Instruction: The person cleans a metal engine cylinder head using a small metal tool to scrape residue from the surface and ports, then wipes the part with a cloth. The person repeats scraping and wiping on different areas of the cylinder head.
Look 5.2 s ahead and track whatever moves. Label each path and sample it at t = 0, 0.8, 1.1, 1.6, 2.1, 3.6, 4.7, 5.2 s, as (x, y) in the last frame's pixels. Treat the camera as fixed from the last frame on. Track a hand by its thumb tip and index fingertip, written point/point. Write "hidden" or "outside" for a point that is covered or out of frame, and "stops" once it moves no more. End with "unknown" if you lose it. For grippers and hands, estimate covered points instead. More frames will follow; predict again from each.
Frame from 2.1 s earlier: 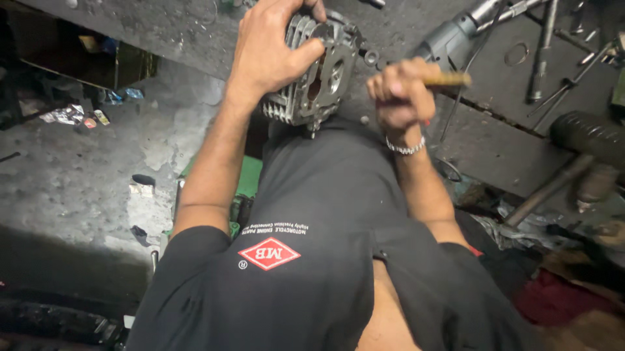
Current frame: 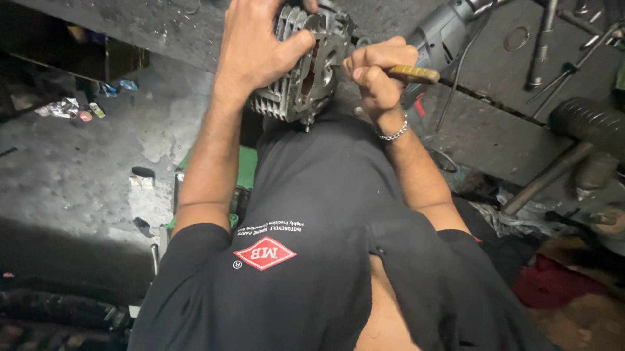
yellow-handled scraping knife: (395, 72) (397, 80) (408, 70) (419, 93) (390, 93) (395, 96) (375, 106) (374, 107)
right hand: (362, 72)/(379, 81) (368, 77)/(382, 85) (380, 62)/(393, 76) (395, 88)/(402, 98) (360, 86)/(373, 98) (366, 88)/(380, 99) (341, 106)/(366, 107) (340, 102)/(361, 103)

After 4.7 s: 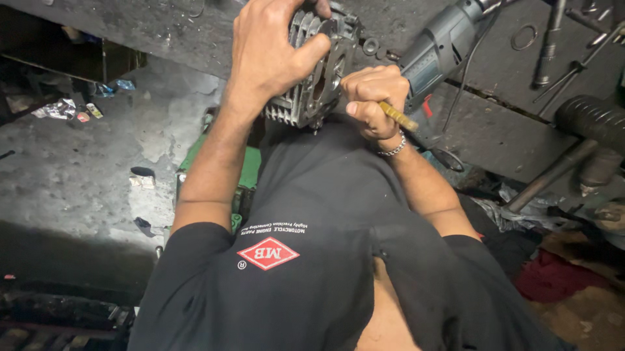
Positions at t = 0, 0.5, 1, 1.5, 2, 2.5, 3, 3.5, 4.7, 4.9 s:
finned metal engine cylinder head: (313, 68) (314, 66) (300, 59) stops
yellow-handled scraping knife: (386, 108) (384, 109) (493, 103) (412, 88) (402, 86) (403, 79) (411, 67) (410, 77) stops
left hand: (316, 39)/(317, 13) (317, 35)/(318, 8) (287, 27)/outside (298, 28)/(303, 3) (304, 25)/(302, 2) (305, 25)/(304, 1) (298, 23)/outside stops
right hand: (352, 109)/(375, 109) (350, 105)/(371, 105) (459, 85)/(467, 94) (384, 86)/(402, 91) (372, 83)/(393, 89) (378, 76)/(393, 86) (433, 54)/(392, 58) (394, 66)/(381, 69) stops

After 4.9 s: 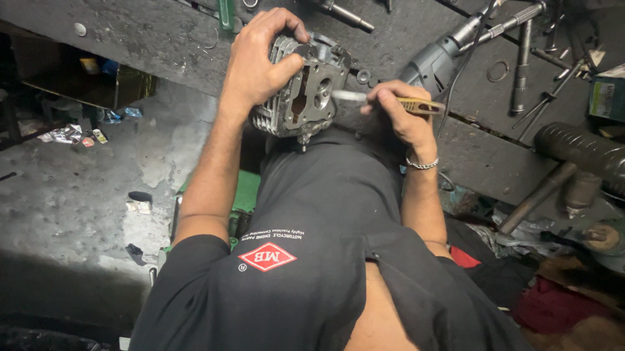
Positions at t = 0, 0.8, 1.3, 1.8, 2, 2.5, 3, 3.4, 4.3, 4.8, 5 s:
yellow-handled scraping knife: (395, 101) (397, 99) (393, 103) (387, 112) (386, 115) (383, 108) (379, 118) (384, 110) (378, 136) (365, 143) (381, 127)
left hand: (296, 56)/(296, 36) (296, 55)/(296, 36) (296, 57)/(295, 36) (295, 57)/(294, 36) (296, 57)/(295, 37) (295, 55)/(295, 35) (296, 59)/(295, 36) (300, 58)/(301, 38) (311, 64)/(310, 43) stops
right hand: (380, 93)/(369, 96) (385, 96)/(375, 92) (375, 104)/(367, 103) (369, 106)/(363, 113) (366, 108)/(360, 115) (355, 111)/(346, 102) (356, 110)/(352, 105) (361, 101)/(346, 107) (363, 119)/(357, 107) (353, 122)/(349, 112) (364, 111)/(356, 102)

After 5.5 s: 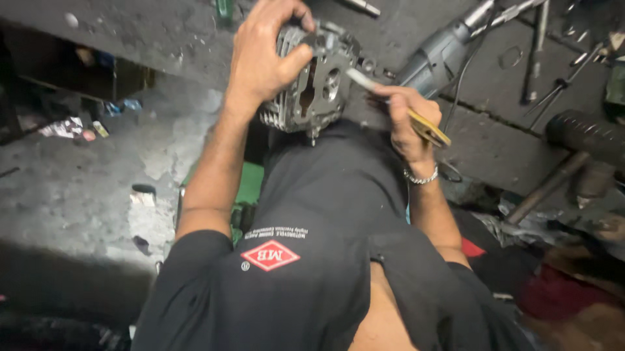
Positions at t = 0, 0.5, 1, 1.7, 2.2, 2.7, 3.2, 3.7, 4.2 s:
yellow-handled scraping knife: (405, 110) (391, 116) (403, 105) (411, 84) (408, 88) (403, 96) (410, 88) (429, 36) (419, 35)
left hand: (305, 48)/(303, 26) (305, 49)/(303, 26) (304, 47)/(301, 26) (302, 48)/(300, 25) (301, 47)/(299, 26) (301, 48)/(299, 25) (300, 50)/(299, 26) (306, 52)/(306, 27) (319, 54)/(315, 30)
right hand: (390, 95)/(374, 89) (375, 101)/(366, 97) (385, 92)/(374, 88) (393, 76)/(377, 75) (396, 78)/(380, 75) (388, 87)/(373, 85) (393, 80)/(379, 80) (419, 28)/(446, 2) (394, 45)/(420, 20)

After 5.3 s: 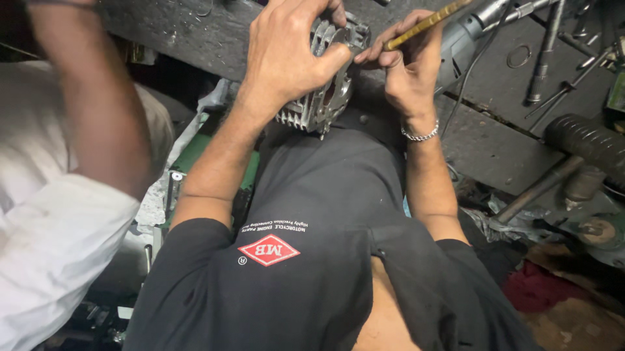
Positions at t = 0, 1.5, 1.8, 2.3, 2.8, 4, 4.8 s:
finned metal engine cylinder head: (320, 76) (322, 77) (322, 78) (327, 79) (330, 81) (358, 103) (348, 97)
yellow-handled scraping knife: (412, 32) (399, 57) (430, 75) (375, 135) (404, 128) (534, 45) (540, 57)
grey electric drill: (455, 49) (455, 49) (455, 49) (455, 49) (455, 49) (455, 49) (488, 122)
left hand: (335, 47)/(332, 21) (335, 43)/(330, 18) (336, 43)/(330, 19) (333, 46)/(332, 20) (335, 44)/(332, 20) (359, 102)/(361, 86) (316, 35)/outside
right hand: (383, 48)/(403, 31) (379, 63)/(396, 48) (395, 73)/(414, 65) (353, 127)/(368, 114) (371, 142)/(380, 113) (471, 103)/(511, 77) (429, 143)/(479, 108)

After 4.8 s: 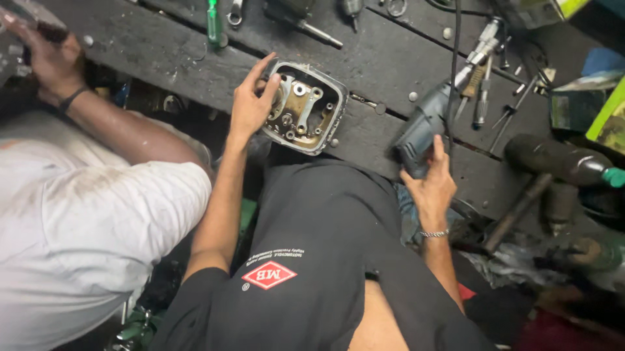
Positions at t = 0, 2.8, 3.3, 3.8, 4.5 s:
finned metal engine cylinder head: (303, 107) (379, 128) (379, 128) (379, 131) (373, 128)
grey electric drill: (428, 125) (445, 117) stops
red and white striped cloth: hidden hidden outside (444, 167) (440, 170)
left hand: (282, 71)/(276, 44) (421, 34)/(436, 12) (317, 80)/(323, 64) (346, 112)/(346, 91) (338, 98)/(343, 87)

